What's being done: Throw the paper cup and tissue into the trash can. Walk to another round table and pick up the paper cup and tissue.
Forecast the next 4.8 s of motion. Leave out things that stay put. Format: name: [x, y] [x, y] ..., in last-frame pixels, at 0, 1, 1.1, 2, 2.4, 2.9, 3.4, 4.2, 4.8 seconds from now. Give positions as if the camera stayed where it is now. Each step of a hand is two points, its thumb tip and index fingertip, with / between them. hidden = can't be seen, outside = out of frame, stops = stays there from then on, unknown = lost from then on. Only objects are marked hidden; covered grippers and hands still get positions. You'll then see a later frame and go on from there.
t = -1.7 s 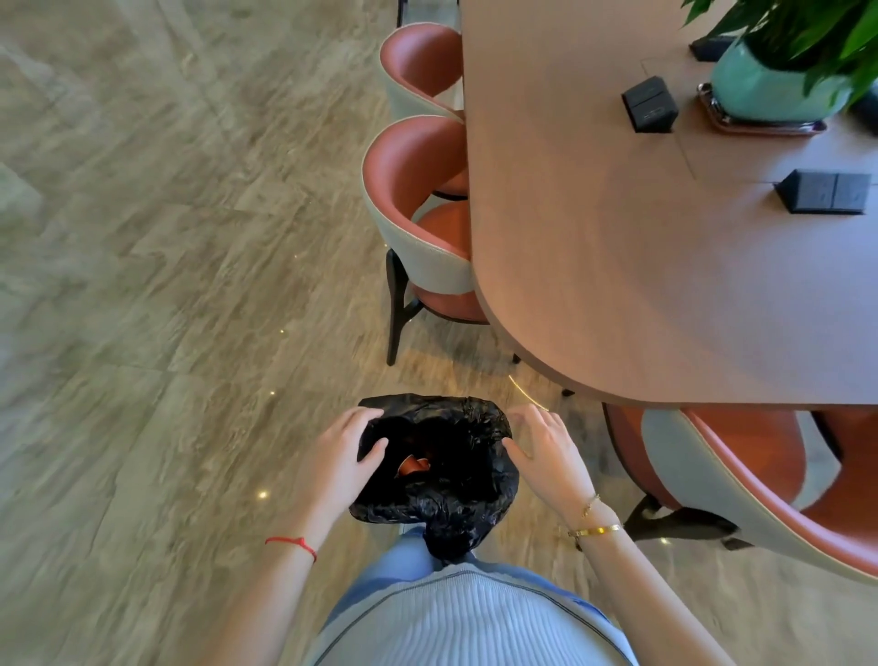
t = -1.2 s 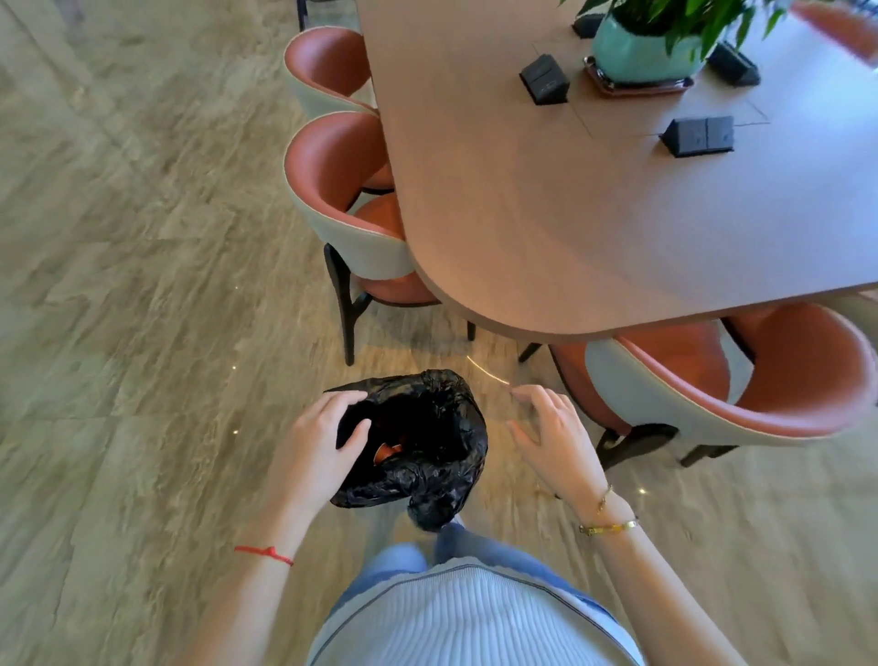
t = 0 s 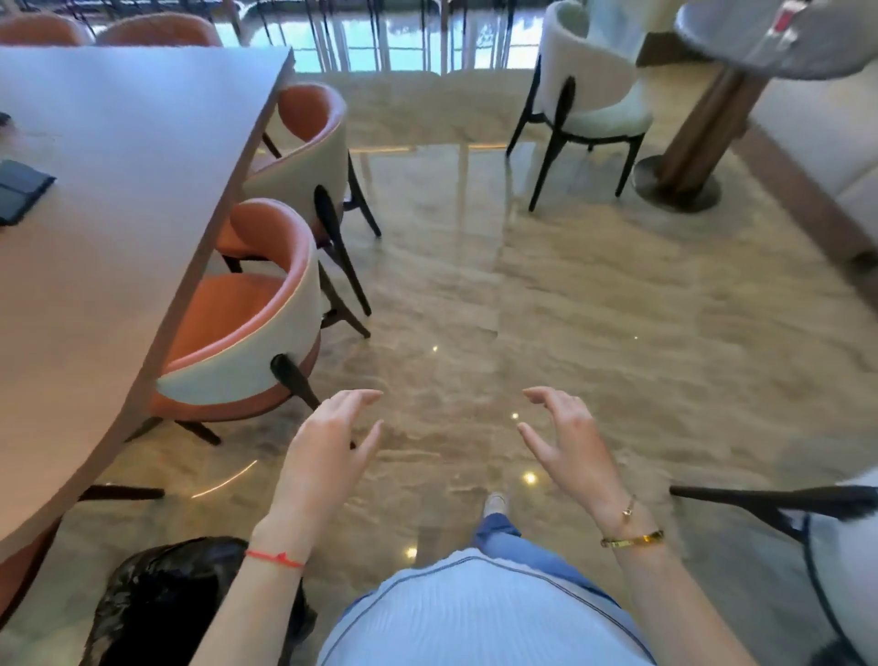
red paper cup: [785, 18] [785, 18] [785, 18] [785, 18] [785, 18] [785, 18] [785, 18] [786, 17] outside
crumpled white tissue: [790, 36] [790, 36] [790, 36] [790, 36] [790, 36] [790, 36] [790, 36] [785, 43] [799, 16]
left hand: [381, 422]/[379, 392] [547, 133]/[548, 125] [553, 116]/[555, 109] [671, 18]/[676, 13] [702, 3]/outside outside outside [791, 18]/[787, 7] outside
right hand: [521, 428]/[523, 399] [617, 165]/[626, 153] [621, 147]/[630, 135] [728, 45]/[737, 38] [750, 32]/[760, 25] outside [805, 7]/[813, 5] [787, 42]/[786, 42] [800, 16]/[801, 16]

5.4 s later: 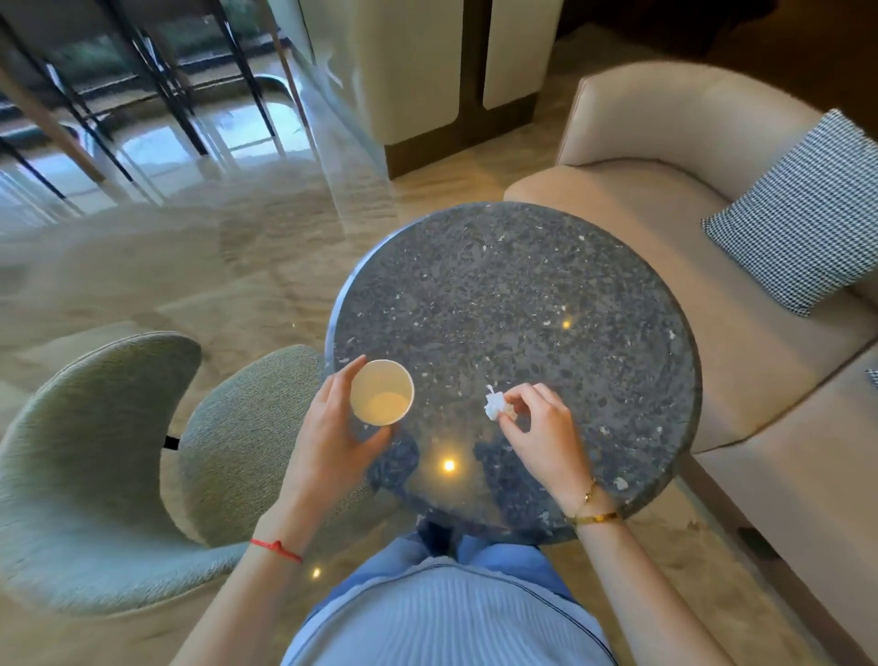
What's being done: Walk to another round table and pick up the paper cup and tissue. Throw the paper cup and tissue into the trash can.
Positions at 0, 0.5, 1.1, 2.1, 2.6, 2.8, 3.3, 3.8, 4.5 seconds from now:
red paper cup: [381, 393] [300, 566] outside hidden hidden hidden hidden hidden hidden
crumpled white tissue: [497, 404] [434, 487] outside hidden hidden hidden hidden hidden hidden
left hand: [398, 425]/[365, 358] [340, 601]/[254, 561] outside unknown
right hand: [500, 414]/[504, 408] [444, 494]/[446, 487] outside unknown

